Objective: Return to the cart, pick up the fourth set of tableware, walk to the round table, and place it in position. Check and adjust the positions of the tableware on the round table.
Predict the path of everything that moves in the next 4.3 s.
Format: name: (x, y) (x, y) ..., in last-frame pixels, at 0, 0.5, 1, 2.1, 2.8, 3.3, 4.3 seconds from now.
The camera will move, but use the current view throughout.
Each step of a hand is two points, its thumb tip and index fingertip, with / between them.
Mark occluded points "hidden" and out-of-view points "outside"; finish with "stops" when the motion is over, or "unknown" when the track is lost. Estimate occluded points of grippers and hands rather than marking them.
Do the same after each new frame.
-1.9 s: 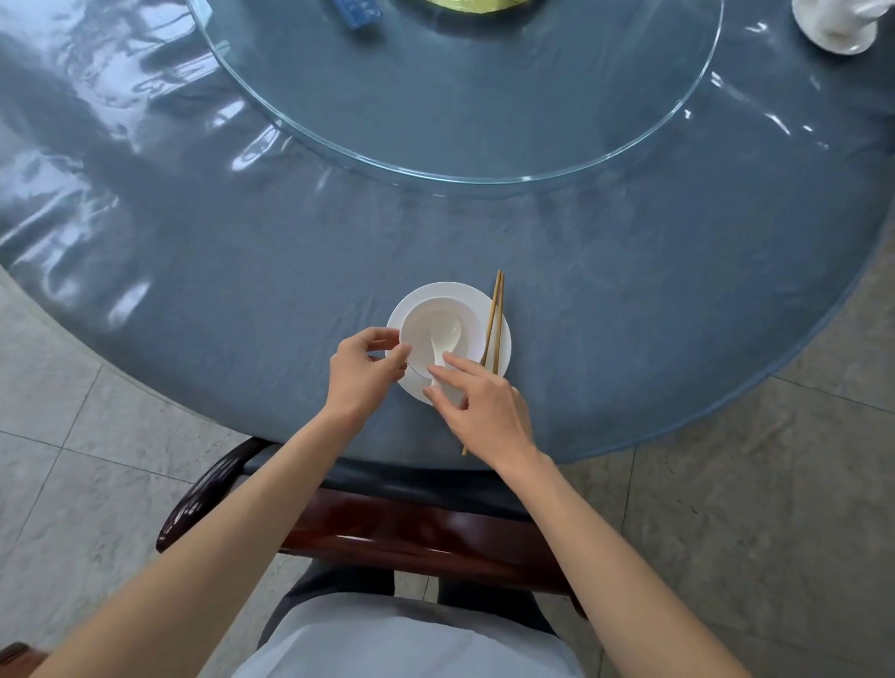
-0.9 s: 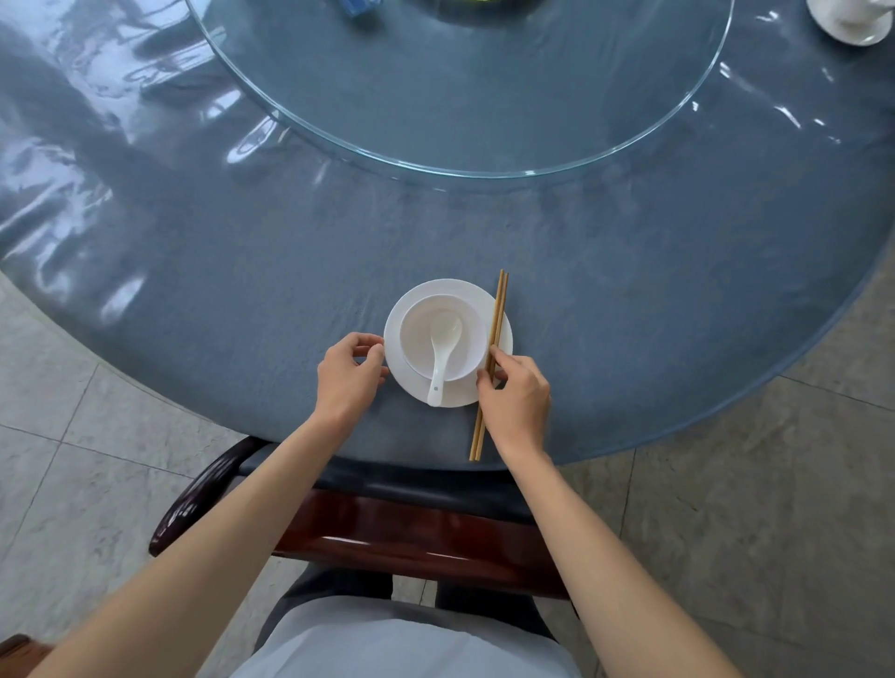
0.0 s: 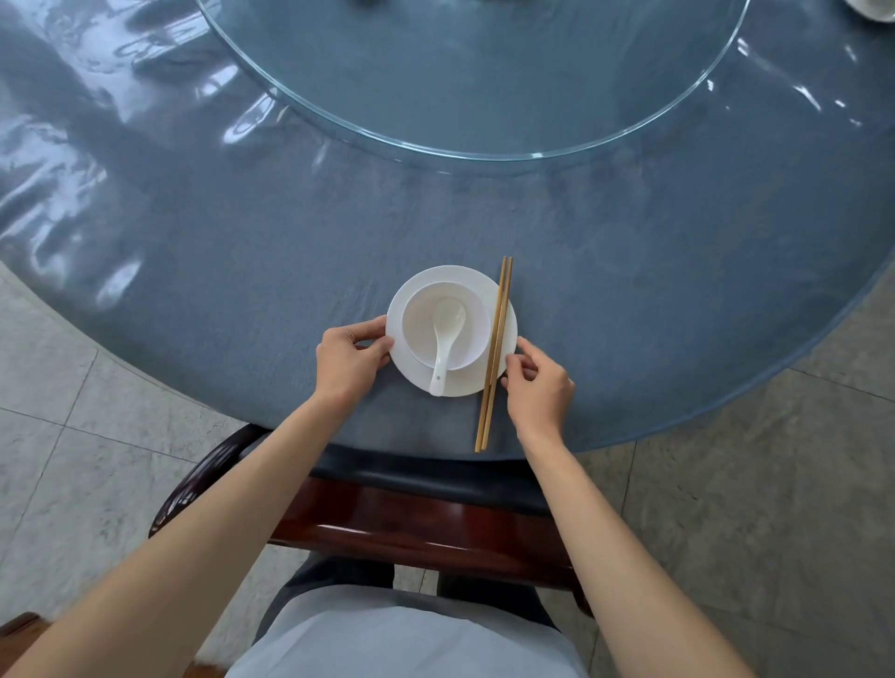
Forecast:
left hand: (387, 344)/(396, 320) (388, 341)/(392, 319) (388, 342)/(393, 319) (547, 417)/(499, 331) outside outside outside
right hand: (515, 358)/(517, 339) (488, 358)/(497, 339) (492, 362)/(495, 342) (602, 370)/(611, 284) outside outside outside

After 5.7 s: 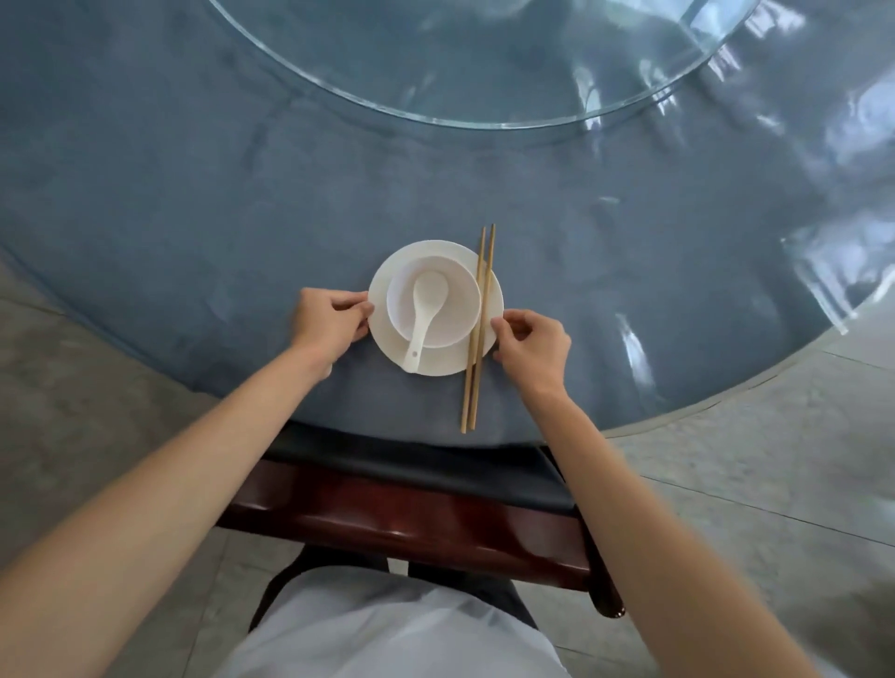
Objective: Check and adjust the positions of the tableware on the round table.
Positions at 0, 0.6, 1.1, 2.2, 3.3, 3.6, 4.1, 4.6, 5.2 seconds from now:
white plate: (435, 308) (456, 310) stops
small white bowl: (434, 301) (434, 301) (434, 301) (434, 301) (452, 305) (453, 306) (450, 307) (455, 316) (455, 316)
white soup spoon: (424, 316) (424, 316) (424, 316) (424, 316) (452, 314) (451, 315) (449, 327) stops
pair of wooden chopsticks: (478, 328) (478, 328) (499, 340) (497, 344) (502, 319) (502, 319) (498, 342) (492, 374) (492, 374)
left hand: (365, 307)/(366, 297) (388, 308)/(396, 300) (389, 307)/(391, 297) (402, 288)/(402, 279) (410, 309)/(411, 290) (409, 310)/(411, 292) (404, 294)/(405, 283) (465, 341)/(485, 262) outside
right hand: (496, 319)/(495, 319) (533, 320)/(531, 310) (505, 332)/(507, 324) (512, 328)/(519, 312) (437, 347)/(433, 336) (432, 346)/(433, 333) (500, 340)/(499, 328) (562, 389)/(616, 329) outside

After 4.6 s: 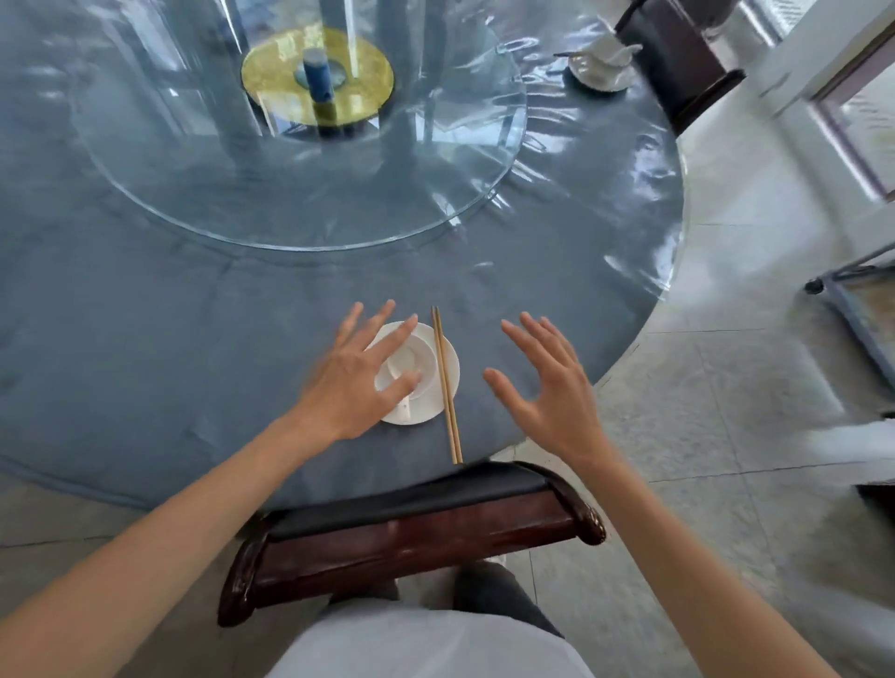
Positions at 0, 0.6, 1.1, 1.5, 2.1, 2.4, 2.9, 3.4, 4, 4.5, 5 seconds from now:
left hand: (417, 369)/(413, 316) (737, 345)/(728, 259) outside outside outside outside outside (646, 56)/(619, 71) (614, 102)/(605, 106) (609, 95)/(602, 102) (609, 90)/(601, 99)
right hand: (488, 372)/(506, 327) (805, 331)/(834, 248) outside outside outside outside outside (651, 8)/(633, 6) (591, 55)/(591, 54) (588, 50)/(587, 47) (585, 46)/(597, 35)

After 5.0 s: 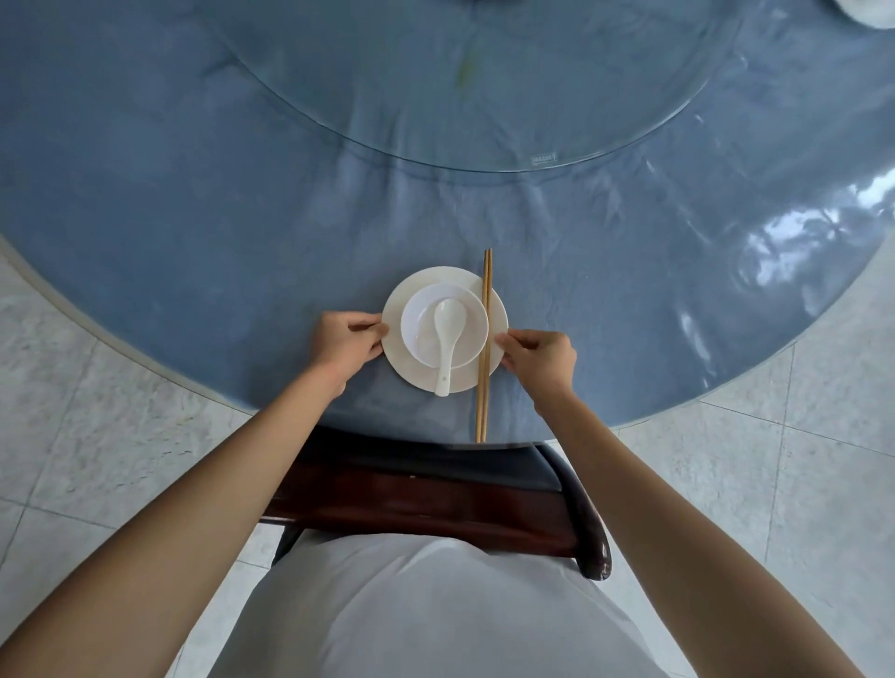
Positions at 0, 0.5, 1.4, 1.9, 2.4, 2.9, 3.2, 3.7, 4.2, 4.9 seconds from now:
left hand: (383, 332)/(382, 320) (405, 332)/(406, 310) (406, 339)/(410, 314) (408, 340)/(415, 317) (407, 338)/(410, 316) (402, 341)/(408, 320) (402, 340)/(408, 320) (403, 341)/(412, 322) (408, 332)/(400, 285) (618, 548)/(733, 385)
right hand: (501, 337)/(497, 344) (485, 349)/(485, 333) (491, 355)/(488, 344) (493, 348)/(495, 337) (489, 336)/(491, 323) (456, 354)/(456, 342) (436, 367)/(435, 355) (429, 366)/(429, 356) (477, 353)/(483, 328) outside

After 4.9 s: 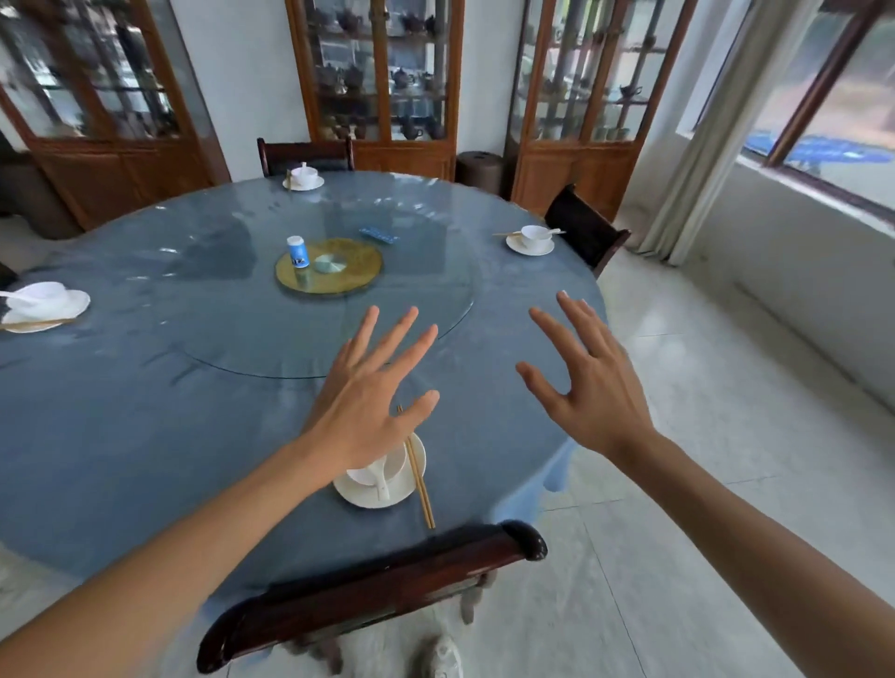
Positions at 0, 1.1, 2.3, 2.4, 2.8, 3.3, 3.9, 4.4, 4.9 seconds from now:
left hand: (433, 392)/(432, 325) outside (817, 67)/(822, 31) (806, 57)/(809, 23) (710, 86)/(706, 61) (600, 142)/(580, 134) (549, 235)/(535, 249) (544, 259)/(535, 261) (541, 260)/(534, 262)
right hand: (524, 363)/(538, 311) outside (869, 60)/(885, 25) (846, 55)/(861, 19) (739, 81)/(739, 56) (620, 136)/(610, 123) (546, 210)/(537, 214) (524, 235)/(525, 232) (521, 237)/(523, 232)

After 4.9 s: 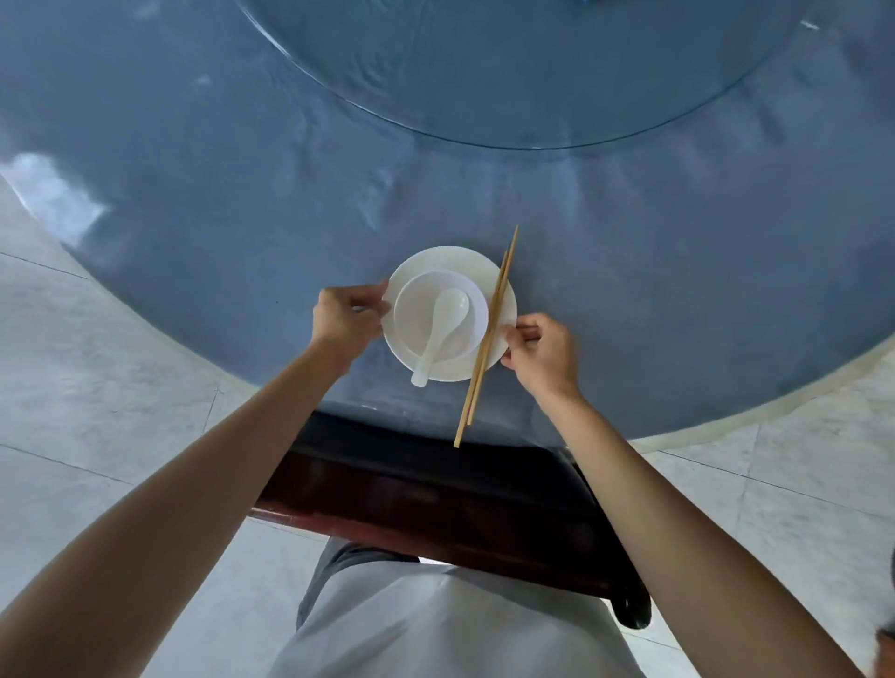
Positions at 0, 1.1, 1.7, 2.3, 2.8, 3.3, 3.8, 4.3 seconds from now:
white plate: (449, 313) (465, 319) stops
small white bowl: (441, 315) (441, 315) (441, 315) (441, 315) (441, 315) (461, 319) stops
pair of wooden chopsticks: (487, 337) (500, 345) (501, 349) (495, 356) (488, 360) (480, 359) stops
left hand: (383, 311)/(390, 292) (399, 315)/(405, 292) (401, 318)/(404, 295) (402, 320)/(406, 294) (394, 307)/(418, 292) (413, 318)/(416, 300) stops
right hand: (505, 329)/(509, 330) (501, 352)/(504, 324) (508, 347)/(513, 333) (504, 350)/(507, 337) (514, 344)/(512, 336) (508, 328)/(507, 313) (477, 339)/(481, 322) (435, 365)/(444, 341)

